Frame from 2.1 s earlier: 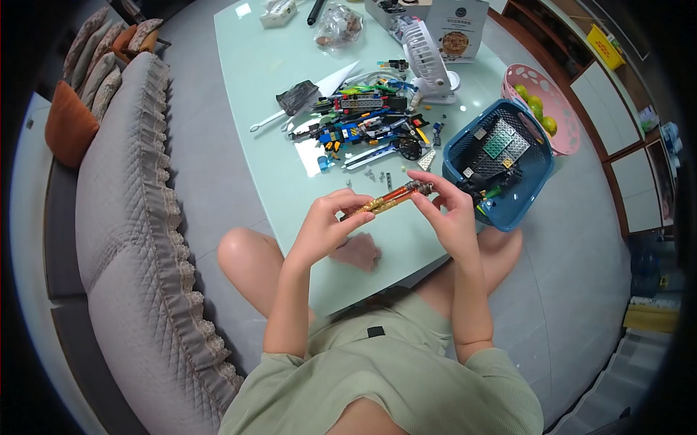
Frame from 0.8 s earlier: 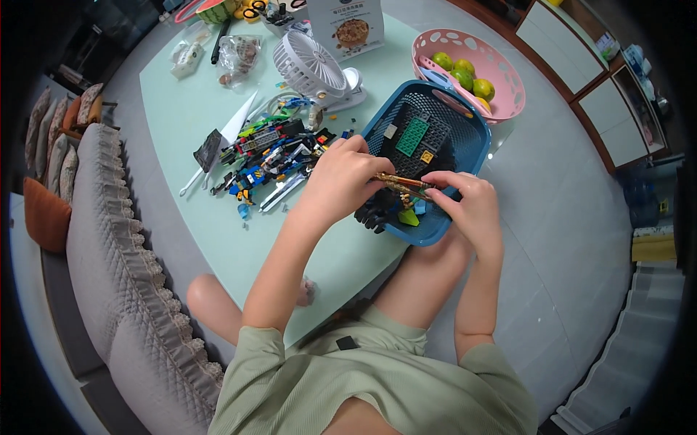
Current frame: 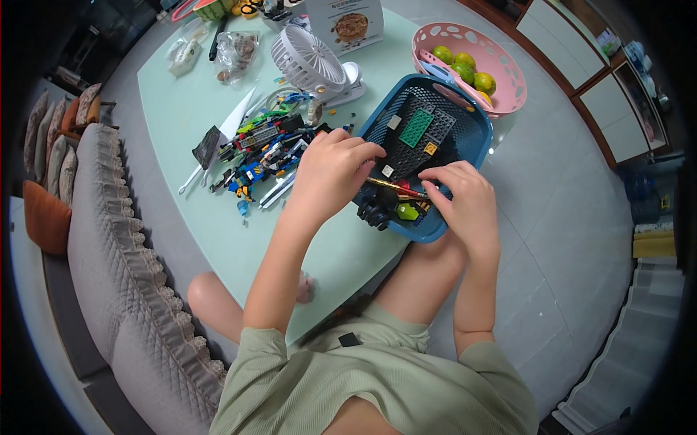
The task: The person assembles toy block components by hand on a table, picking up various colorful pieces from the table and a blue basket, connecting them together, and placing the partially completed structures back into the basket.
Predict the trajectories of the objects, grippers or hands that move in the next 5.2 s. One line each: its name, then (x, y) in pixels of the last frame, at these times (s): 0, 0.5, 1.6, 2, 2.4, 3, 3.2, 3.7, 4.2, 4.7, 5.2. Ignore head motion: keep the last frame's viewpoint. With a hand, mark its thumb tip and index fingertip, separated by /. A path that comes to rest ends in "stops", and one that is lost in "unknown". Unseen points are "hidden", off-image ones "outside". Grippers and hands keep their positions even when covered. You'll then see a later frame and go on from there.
small translucent blue block: (243, 207) (243, 207) (243, 207) (243, 207) (240, 214) (260, 234) (264, 230) (269, 224) (268, 224) (267, 226) (260, 228)
bunch of small gray blocks: (299, 204) (299, 204) (299, 204) (293, 206) (293, 206) (297, 215) (298, 219) (302, 218) (287, 214) (285, 215) (289, 226)
left hand: (369, 167)/(380, 155) (300, 220)/(306, 207) (259, 219)/(253, 201) (259, 213)/(257, 197) (254, 214)/(253, 208) (274, 231)/(273, 225) (279, 228)/(278, 223) (284, 223)/(280, 218) (280, 224)/(281, 218) (280, 225)/(282, 218) (276, 228)/(276, 219)
right hand: (428, 185)/(427, 178) (377, 204)/(372, 194) (306, 209)/(310, 189) (299, 210)/(297, 197) (299, 209)/(300, 200) (303, 215)/(302, 208) (304, 220)/(302, 212) (308, 219)/(307, 212) (294, 218)/(290, 205) (291, 219)/(290, 211) (294, 226)/(294, 219)

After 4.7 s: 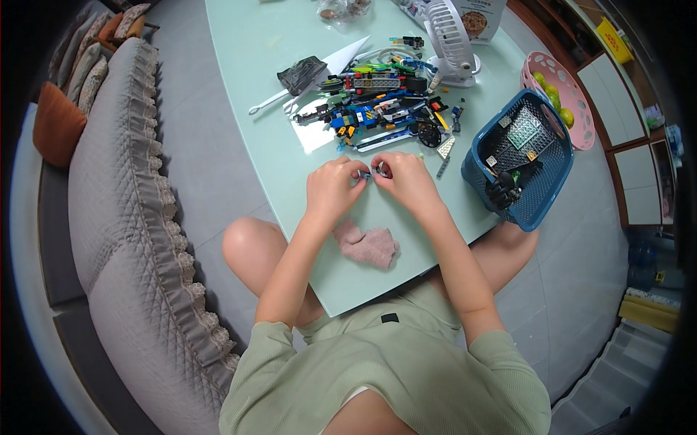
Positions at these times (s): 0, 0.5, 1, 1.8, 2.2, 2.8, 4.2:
small translucent blue block: (364, 175) (368, 172) (454, 152) hidden hidden hidden hidden
bunch of small gray blocks: (380, 170) (389, 181) (476, 193) hidden hidden hidden hidden
left hand: (360, 180)/(365, 173) (366, 181)/(368, 171) (449, 159)/(457, 144) (502, 158)/(502, 145) (473, 152)/(470, 143) (369, 162)/(366, 152) (344, 141)/(338, 116)
right hand: (375, 177)/(376, 169) (383, 184)/(384, 177) (468, 191)/(471, 184) (520, 173)/(520, 167) (516, 169)/(515, 160) (423, 197)/(415, 185) (413, 129)/(431, 99)

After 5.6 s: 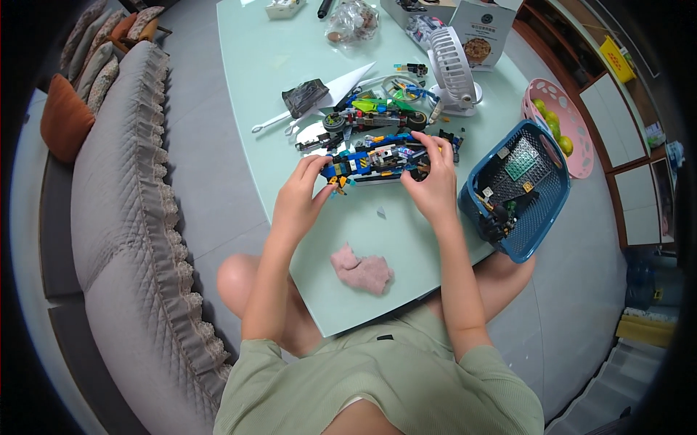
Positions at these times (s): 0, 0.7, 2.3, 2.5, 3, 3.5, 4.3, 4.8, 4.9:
large blue block vehicle: (376, 161) (399, 184) (506, 181) stops
black spoked wheel piece: (425, 176) (425, 176) (425, 176) (425, 176) (425, 176) (425, 176) (425, 209) stops
left hand: (333, 186)/(329, 160) (345, 218)/(333, 188) (469, 192)/(464, 177) (441, 197)/(437, 186) (356, 219)/(349, 206) (374, 223)/(373, 204) (374, 192)/(377, 180) (403, 203)/(406, 194) (403, 203)/(405, 196)
right hand: (406, 174)/(415, 134) (433, 207)/(436, 155) (530, 202)/(541, 169) (519, 208)/(527, 178) (446, 255)/(442, 229) (407, 233)/(406, 203) (412, 211)/(418, 200) (412, 204)/(415, 183) (414, 202)/(416, 184)

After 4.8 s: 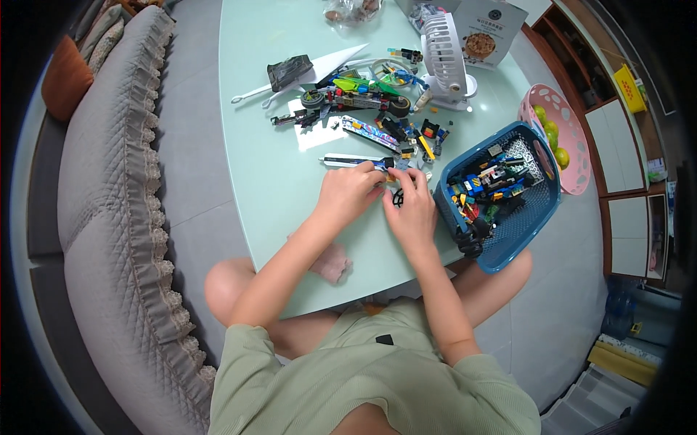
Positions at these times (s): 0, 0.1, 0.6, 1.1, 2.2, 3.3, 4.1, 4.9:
black spoked wheel piece: (399, 198) (400, 196) (398, 202) (451, 242) hidden hidden hidden hidden
small translucent gray block: hidden hidden (360, 192) (391, 197) hidden hidden hidden hidden
black and yellow block assembly: (412, 136) (412, 136) (412, 136) (412, 136) (412, 136) (412, 136) (389, 144) (358, 186)
long white and blue block blade: (357, 162) (357, 162) (357, 162) (357, 162) (357, 162) hidden hidden (341, 214)
long multicolored printed block: (370, 133) (370, 133) (370, 133) (370, 133) (370, 133) (370, 133) (375, 153) hidden
bunch of loose gray and black plates: (408, 169) (408, 169) (408, 169) (408, 169) (408, 169) (408, 169) hidden (371, 220)
left hand: (378, 191)/(382, 181) (378, 191)/(381, 184) (361, 193)/(363, 188) (384, 199)/(386, 191) (483, 194)/(494, 182) (368, 184)/(381, 158) (368, 156)/(383, 134) (334, 194)/(335, 174)
right hand: (387, 193)/(392, 171) (389, 191)/(393, 173) (384, 195)/(387, 178) (422, 228)/(425, 201) (505, 208)/(524, 183) (376, 224)/(383, 183) (385, 173)/(402, 137) (380, 197)/(383, 170)

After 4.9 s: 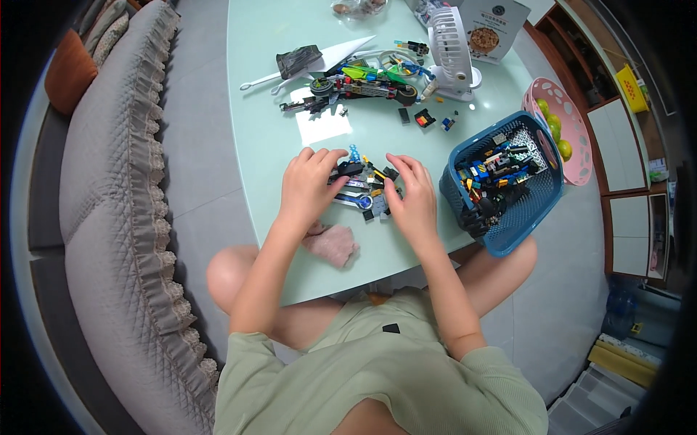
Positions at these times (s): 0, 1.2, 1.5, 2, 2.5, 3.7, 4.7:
black and yellow block assembly: (366, 170) (366, 183) (371, 205) (484, 193) (503, 187) (496, 207) (496, 207)
left hand: (341, 180)/(342, 160) (348, 197)/(346, 178) (347, 209)/(346, 189) (450, 190)/(462, 174) (482, 182)/(486, 166) (341, 185)/(347, 177) (314, 181)/(319, 166)
right hand: (386, 184)/(389, 156) (378, 187)/(382, 179) (381, 211)/(382, 199) (494, 208)/(502, 198) (515, 202)/(522, 193) (453, 222)/(452, 204) (376, 187)/(367, 173)

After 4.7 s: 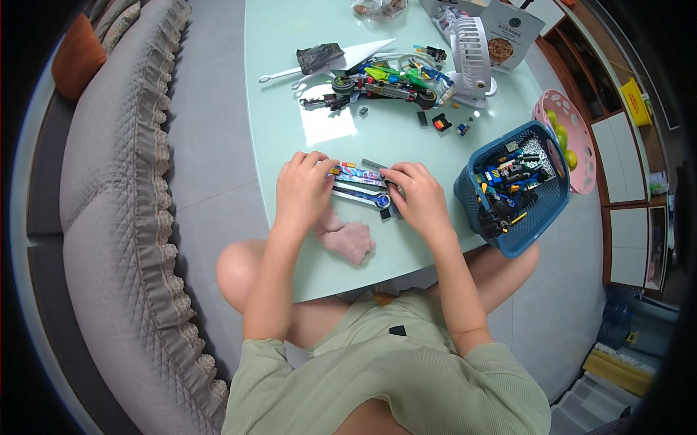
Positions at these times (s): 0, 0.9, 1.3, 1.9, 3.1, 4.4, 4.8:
white wedge plate: hidden (409, 191) (412, 208) hidden (520, 198) hidden hidden
tiny yellow block: (334, 171) (332, 173) (350, 166) (469, 199) (519, 189) hidden hidden
left hand: (331, 178)/(337, 164) (333, 175)/(332, 171) (345, 182)/(346, 178) (454, 203)/(461, 194) (503, 189)/(509, 183) (364, 210)/(371, 197) (369, 211)/(370, 198)
right hand: (392, 187)/(384, 173) (399, 187)/(395, 179) (397, 202)/(394, 193) (478, 223)/(483, 210) (515, 202)/(522, 190) (396, 228)/(394, 206) (398, 209)/(397, 190)

